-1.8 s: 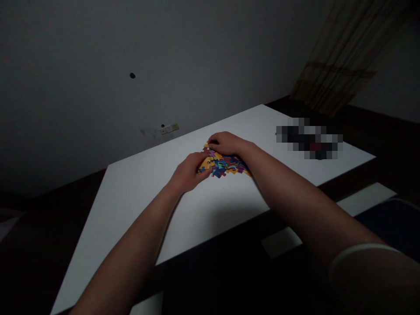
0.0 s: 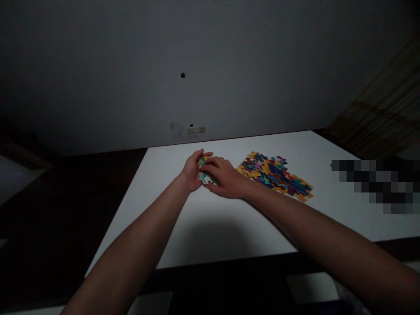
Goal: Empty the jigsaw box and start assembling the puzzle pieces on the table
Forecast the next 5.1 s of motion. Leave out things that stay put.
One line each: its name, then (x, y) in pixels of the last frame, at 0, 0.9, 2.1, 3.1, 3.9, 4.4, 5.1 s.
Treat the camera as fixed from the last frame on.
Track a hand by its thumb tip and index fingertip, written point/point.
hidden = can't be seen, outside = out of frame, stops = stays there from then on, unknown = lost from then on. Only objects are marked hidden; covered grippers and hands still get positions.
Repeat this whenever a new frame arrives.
purple jigsaw piece with red spot: hidden (219, 147) (226, 153) (223, 159) (232, 153) (227, 160) (226, 207)
left hand: (204, 149)/(209, 154) (201, 145)/(209, 149) (206, 147)/(207, 148) (205, 149)/(207, 150) (205, 156)/(204, 151) (208, 159)/(205, 151) (203, 173)/(204, 172)
right hand: (208, 183)/(197, 170) (224, 171)/(226, 174) (218, 165)/(215, 161) (225, 159)/(215, 158) (216, 176)/(210, 177) (215, 177)/(209, 176) (224, 173)/(223, 176)

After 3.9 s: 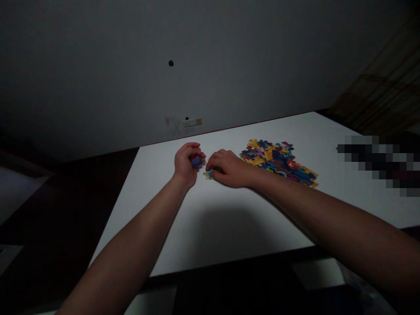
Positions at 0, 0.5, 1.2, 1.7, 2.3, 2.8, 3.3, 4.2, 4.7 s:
pile of colorful jigsaw pieces: (278, 161) (278, 161) (278, 161) (278, 161) (283, 161) (287, 164) (280, 162) (284, 163) (284, 163)
purple jigsaw piece with red spot: (196, 161) (204, 164) (210, 220) (215, 265) stops
left hand: (198, 152)/(197, 146) (202, 154)/(199, 147) (198, 170)/(200, 169) (207, 189)/(202, 172) (209, 202)/(204, 183) (209, 201)/(202, 184) (208, 202)/(203, 184) (210, 202)/(205, 184) (210, 202)/(200, 182)
right hand: (213, 172)/(206, 173) (211, 173)/(205, 172) (220, 168)/(219, 172) (245, 166)/(242, 158) (250, 167)/(254, 154) (252, 167)/(256, 159) (277, 160)/(271, 149) (250, 179)/(240, 173) (242, 184)/(236, 173)

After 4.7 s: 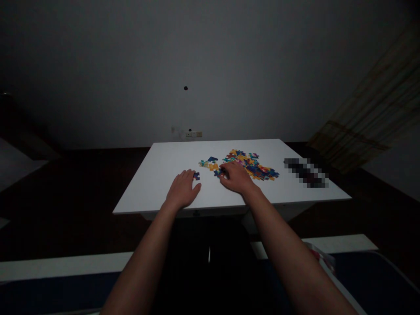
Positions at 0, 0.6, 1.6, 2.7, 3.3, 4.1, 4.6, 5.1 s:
blue and pink jigsaw piece: (219, 173) (219, 171) (209, 173) hidden (202, 177) stops
right hand: (222, 176)/(219, 169) (225, 172)/(221, 168) (216, 173)/(211, 170) (204, 174)/(201, 174) (205, 173)/(201, 173) (201, 175)/(198, 173) (200, 179)/(197, 177) (203, 175)/(200, 173)

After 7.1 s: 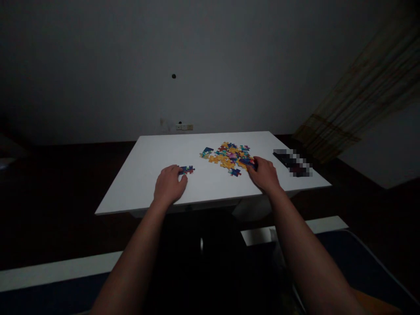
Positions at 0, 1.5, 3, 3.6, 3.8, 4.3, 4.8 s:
navy jigsaw piece with green marks: hidden (241, 160) (183, 186) stops
red jigsaw piece: hidden (252, 153) hidden hidden hidden (193, 172) (196, 175)
left hand: (183, 176)/(184, 171) (183, 176)/(182, 167) (181, 179)/(182, 176) (178, 181)/(182, 172) (179, 182)/(181, 170) (180, 186)/(183, 174) (181, 186)/(184, 176)
right hand: (250, 166)/(254, 159) (249, 156)/(252, 149) (190, 173)/(187, 173) (190, 172)/(188, 173) (191, 173)/(189, 174) (194, 171)/(191, 173) (198, 169)/(194, 170)

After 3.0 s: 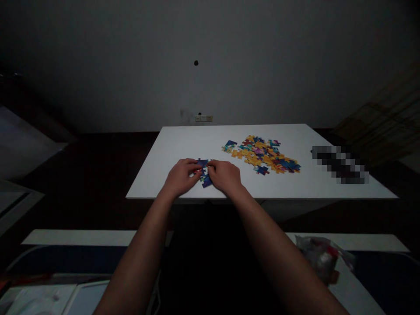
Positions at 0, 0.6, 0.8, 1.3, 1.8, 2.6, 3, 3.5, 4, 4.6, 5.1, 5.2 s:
left hand: (201, 171)/(203, 169) (199, 173)/(202, 164) (199, 174)/(202, 162) (200, 179)/(204, 167) stops
right hand: (211, 166)/(208, 166) (211, 166)/(208, 166) (212, 167)/(209, 167) (215, 165)/(212, 166) (220, 163)/(215, 164) (221, 163)/(217, 162) (218, 161)/(219, 158) (219, 164)/(219, 159) (218, 164)/(215, 161) stops

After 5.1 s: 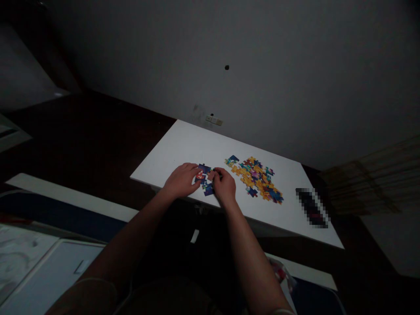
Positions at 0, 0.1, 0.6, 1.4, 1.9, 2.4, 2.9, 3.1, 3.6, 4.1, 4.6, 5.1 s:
red jigsaw piece: (211, 176) (211, 176) (211, 175) (211, 176) (211, 176) (212, 175) (216, 169) (216, 169) (217, 169) (213, 171) stops
right hand: (216, 173)/(213, 169) (216, 173)/(213, 169) (216, 173)/(212, 169) (216, 173)/(212, 169) (216, 173)/(211, 170) (218, 172)/(215, 169) (220, 173)/(222, 165) (219, 173)/(222, 165) (219, 175)/(220, 166) (217, 172)/(217, 174) (218, 172)/(218, 166) (216, 172)/(218, 172)

